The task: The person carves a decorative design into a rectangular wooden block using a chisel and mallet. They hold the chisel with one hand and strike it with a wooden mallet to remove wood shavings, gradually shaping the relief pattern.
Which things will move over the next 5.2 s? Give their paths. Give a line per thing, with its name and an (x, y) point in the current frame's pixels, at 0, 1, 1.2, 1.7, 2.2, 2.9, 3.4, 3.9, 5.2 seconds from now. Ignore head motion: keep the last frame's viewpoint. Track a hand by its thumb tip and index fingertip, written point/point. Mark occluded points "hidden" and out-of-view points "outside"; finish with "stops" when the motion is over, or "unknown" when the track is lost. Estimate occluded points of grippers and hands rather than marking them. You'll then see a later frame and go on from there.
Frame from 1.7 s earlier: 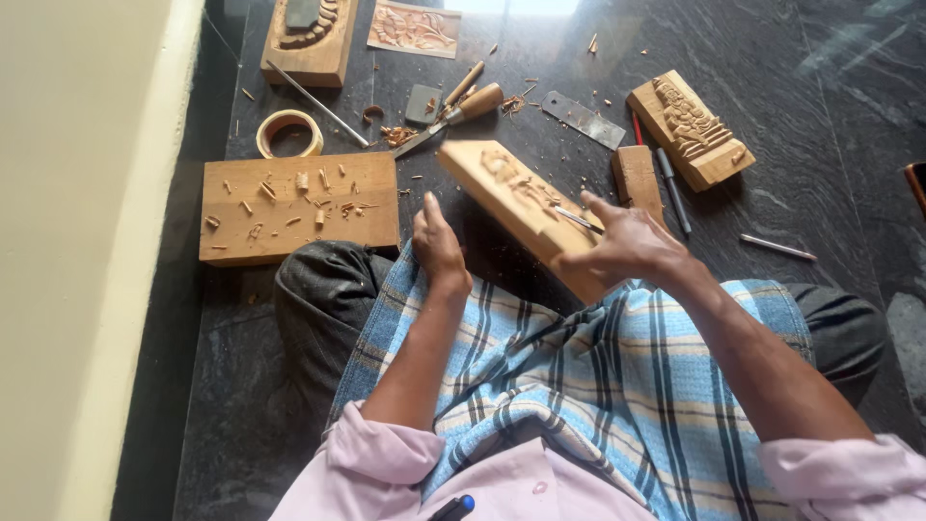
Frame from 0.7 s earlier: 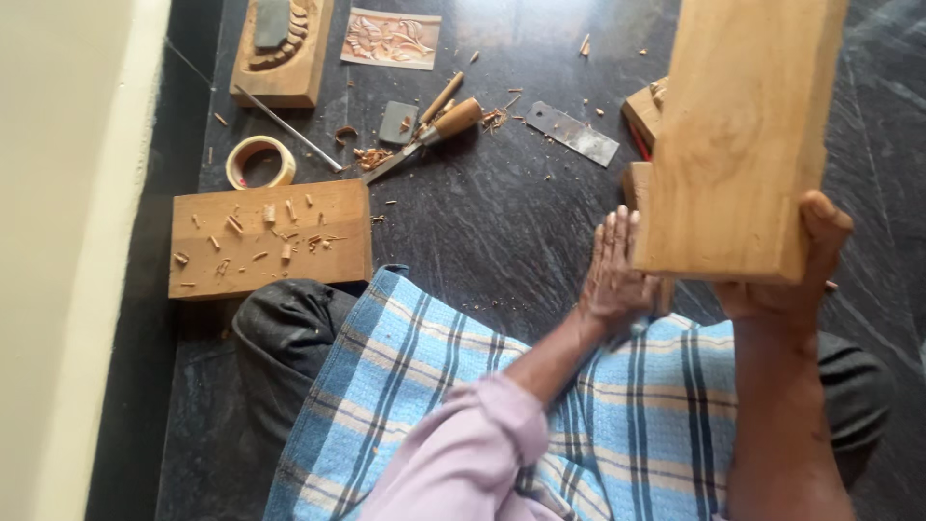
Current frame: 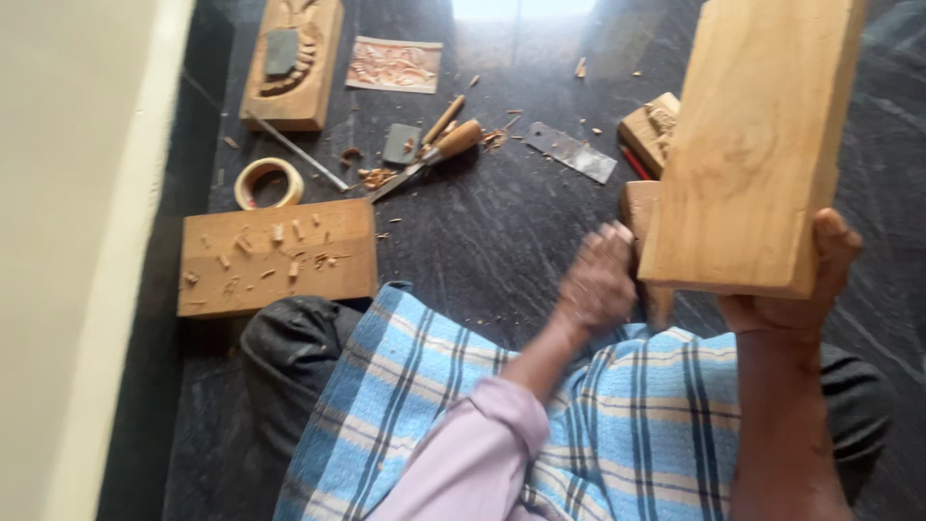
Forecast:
wooden block with flower carving: (750, 142) (526, 268) (509, 276) (490, 269) (463, 279) (475, 264) stops
small metal chisel: hidden (583, 292) (554, 281) (518, 262) (575, 251) (565, 255) (577, 264) (576, 264) (542, 236)
left hand: (622, 272)/(620, 227) (502, 346)/(481, 335) (515, 397)/(495, 384) (539, 400)/(528, 390) (450, 303)/(433, 268) (427, 311)/(405, 215) (429, 314)/(405, 218) (484, 263)/(479, 221) (450, 211)/(454, 198)
right hand: (832, 220)/(765, 183) (584, 351)/(575, 231) (587, 326)/(534, 229) (528, 315)/(500, 213) (568, 270)/(575, 242) (568, 264)/(566, 256) (584, 250)/(592, 237) (582, 253)/(593, 215) (545, 225)/(559, 199)

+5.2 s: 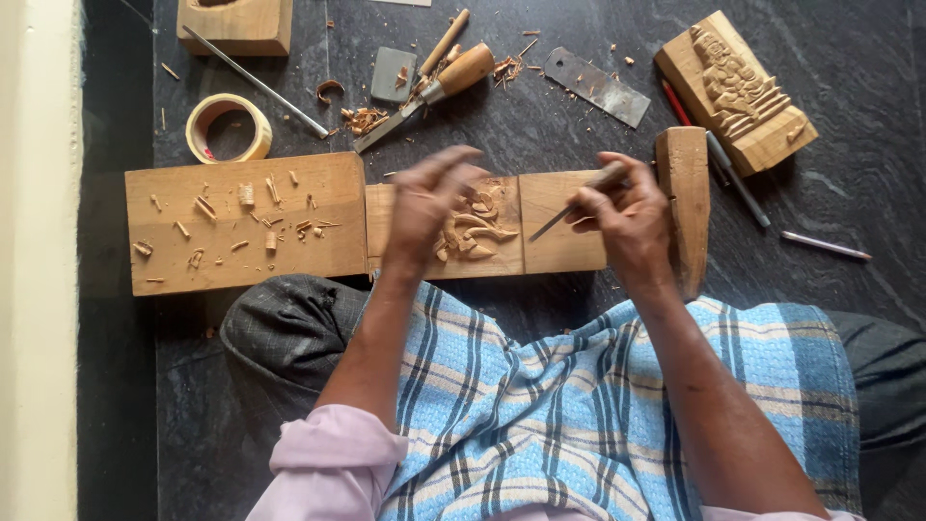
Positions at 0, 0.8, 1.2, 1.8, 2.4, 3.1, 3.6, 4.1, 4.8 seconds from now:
small metal chisel: (582, 200) (484, 143) (529, 166) (534, 178) (543, 178) (540, 184) (519, 157) (533, 178) (535, 182)
wooden mallet: (684, 207) (684, 207) (686, 207) (691, 111) (641, 126) (645, 114) (703, 104) (680, 109) (650, 113)
left hand: (475, 173)/(478, 156) (507, 172)/(509, 161) (533, 197)/(534, 187) (534, 207)/(536, 193) (538, 207)/(545, 190) (535, 214)/(543, 195) (523, 185)/(525, 173) (532, 206)/(536, 193) (533, 212)/(537, 201)
right hand: (587, 188)/(601, 154) (666, 225)/(699, 183) (662, 238)/(714, 204) (668, 169)/(703, 116) (650, 183)/(664, 101) (654, 180)/(657, 106) (680, 157)/(720, 85) (666, 164)/(702, 87) (657, 177)/(668, 96)

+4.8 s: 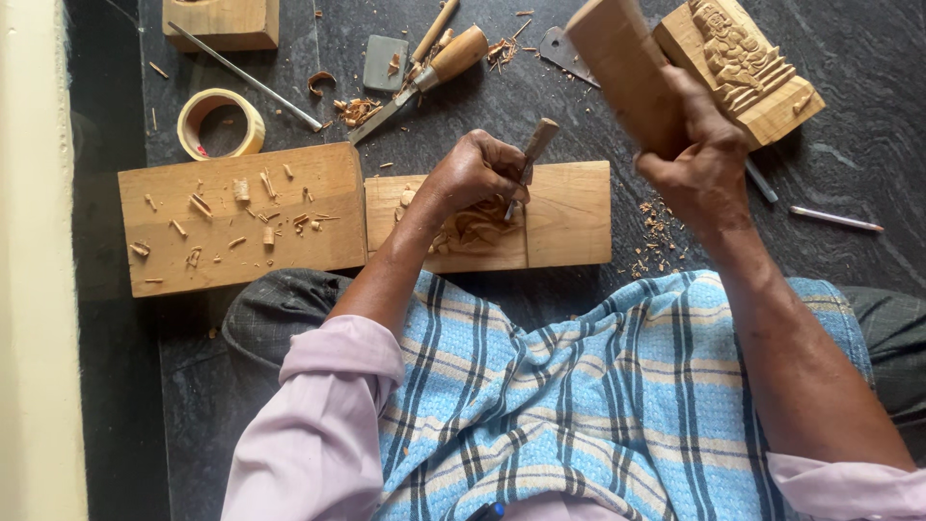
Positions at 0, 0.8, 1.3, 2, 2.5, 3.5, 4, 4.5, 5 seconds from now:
small metal chisel: (525, 166) (517, 139) (524, 165) (531, 173) (533, 181) (536, 178) (542, 186) (539, 192) (538, 195)
wooden mallet: (637, 90) (668, 84) (656, 86) (616, 144) (618, 161) (690, 143) (664, 189) (650, 188) (615, 199)
left hand: (524, 198)/(527, 186) (516, 179)/(522, 168) (522, 194)/(525, 181) (521, 199)/(529, 188) (521, 207)/(531, 197) (527, 205)/(538, 191) (525, 214)/(534, 205) (522, 219)/(532, 211) (522, 220)/(532, 213)
right hand: (647, 155)/(654, 72) (664, 141)/(688, 62) (651, 148)/(680, 70) (633, 196)/(651, 121) (633, 210)/(669, 133) (651, 202)/(691, 158) (625, 243)/(675, 178) (616, 251)/(665, 169) (613, 255)/(653, 170)

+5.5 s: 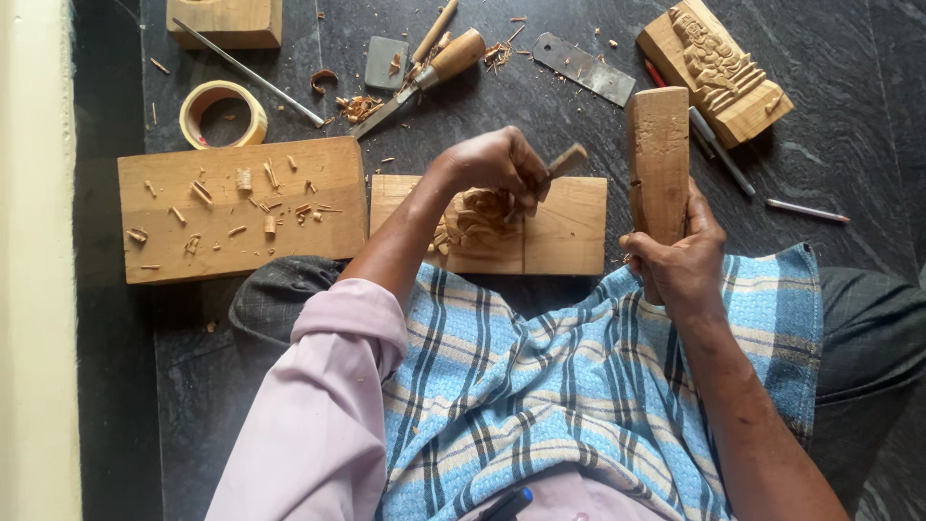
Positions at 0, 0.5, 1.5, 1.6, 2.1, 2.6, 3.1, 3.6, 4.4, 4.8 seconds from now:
small metal chisel: (544, 179) (547, 186) (549, 195) (554, 187) (549, 186) (548, 187) (543, 161) (543, 176) (542, 181) (536, 150)
wooden mallet: (660, 185) (649, 186) (653, 200) (658, 199) (658, 191) (624, 200) (656, 197) (656, 191) (634, 185) (653, 178)
left hand: (531, 205)/(541, 198) (531, 209)/(539, 204) (530, 215)/(539, 212) (536, 212)/(546, 209) (532, 210)/(540, 205) (528, 212)/(536, 207) (536, 185)/(546, 178) (529, 201)/(539, 193) (527, 209)/(534, 203) (532, 174)/(541, 167)
right hand: (626, 235)/(671, 172) (623, 243)/(676, 172) (617, 254)/(676, 191) (617, 251)/(678, 188) (617, 250)/(676, 178) (616, 255)/(670, 175) (620, 242)/(668, 181) (616, 237)/(663, 174) (615, 245)/(660, 166) (621, 236)/(677, 167)

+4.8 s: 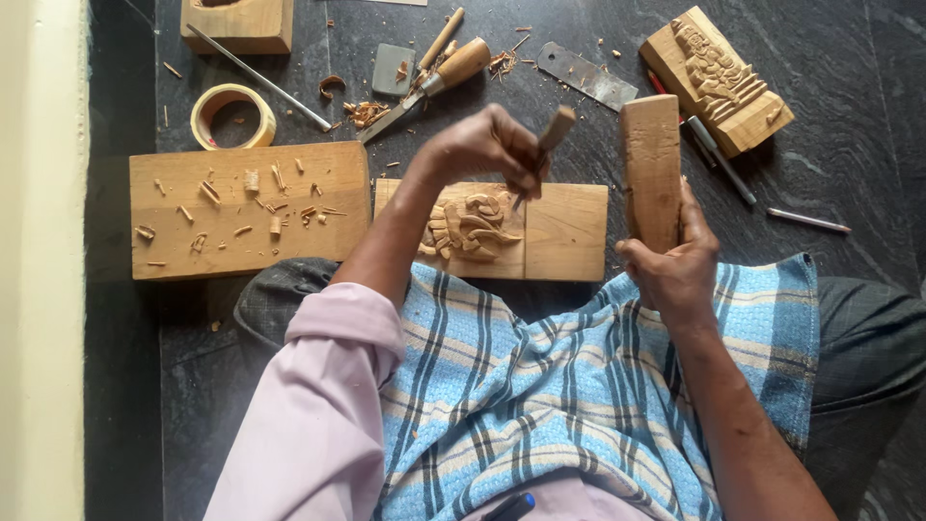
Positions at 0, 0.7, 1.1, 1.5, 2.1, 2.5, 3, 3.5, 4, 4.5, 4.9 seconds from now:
small metal chisel: (538, 156) (543, 183) (542, 181) (477, 50) (441, 86) (432, 115) (405, 104) (398, 104) (410, 111) (414, 125) (486, 279)
wooden mallet: (654, 185) (619, 194) (618, 192) (639, 193) (616, 203) (611, 206) (606, 205) (606, 203) (602, 197) (615, 199) (614, 141)
left hand: (534, 180)/(543, 173) (526, 209)/(534, 203) (527, 208)/(538, 202) (490, 80)/(496, 70) (460, 93)/(464, 92) (449, 117)/(457, 117) (430, 105)/(416, 87) (406, 89)/(393, 84) (415, 95)/(404, 85) (396, 90)/(399, 96) (472, 251)/(476, 248)
right hand: (622, 242)/(678, 175) (609, 249)/(652, 173) (602, 250)/(651, 174) (612, 244)/(653, 177) (604, 260)/(639, 194) (603, 263)/(638, 196) (597, 261)/(632, 195) (595, 259)/(630, 193) (592, 254)/(630, 185) (608, 255)/(636, 192) (601, 207)/(630, 168)

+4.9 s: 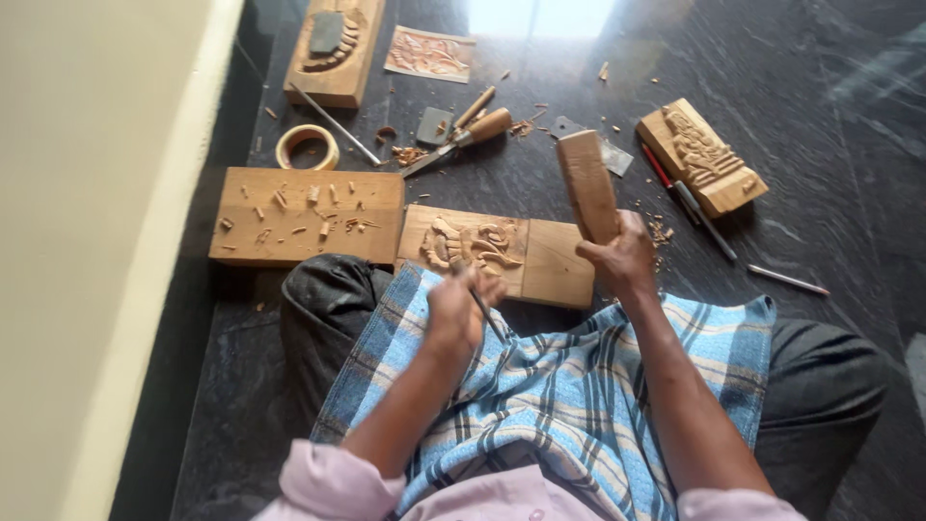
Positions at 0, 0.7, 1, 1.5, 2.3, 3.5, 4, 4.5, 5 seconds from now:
wooden block with flower carving: (499, 256) (544, 245) (533, 222) (517, 212) (497, 223) stops
small metal chisel: (479, 300) (525, 252) hidden hidden (421, 236) (525, 281) (528, 287) (590, 268) (565, 248)
wooden mallet: (590, 195) (611, 240) (571, 259) (602, 134) (605, 208) (630, 209) (684, 216) (775, 270) (697, 271)
left hand: (469, 274)/(474, 272) (539, 252)/(533, 252) (523, 211)/(504, 189) (529, 297)/(498, 220) (460, 223)/(465, 218) (550, 303)/(552, 280) (562, 303)/(555, 294) (625, 280)/(616, 275) (610, 249)/(599, 249)
right hand: (579, 248)/(604, 219) (605, 286)/(641, 265) (562, 285)/(566, 276) (586, 180)/(605, 153) (585, 253)/(604, 231) (631, 260)/(652, 235) (661, 262)/(679, 236) (723, 303)/(725, 301) (643, 302)/(670, 286)

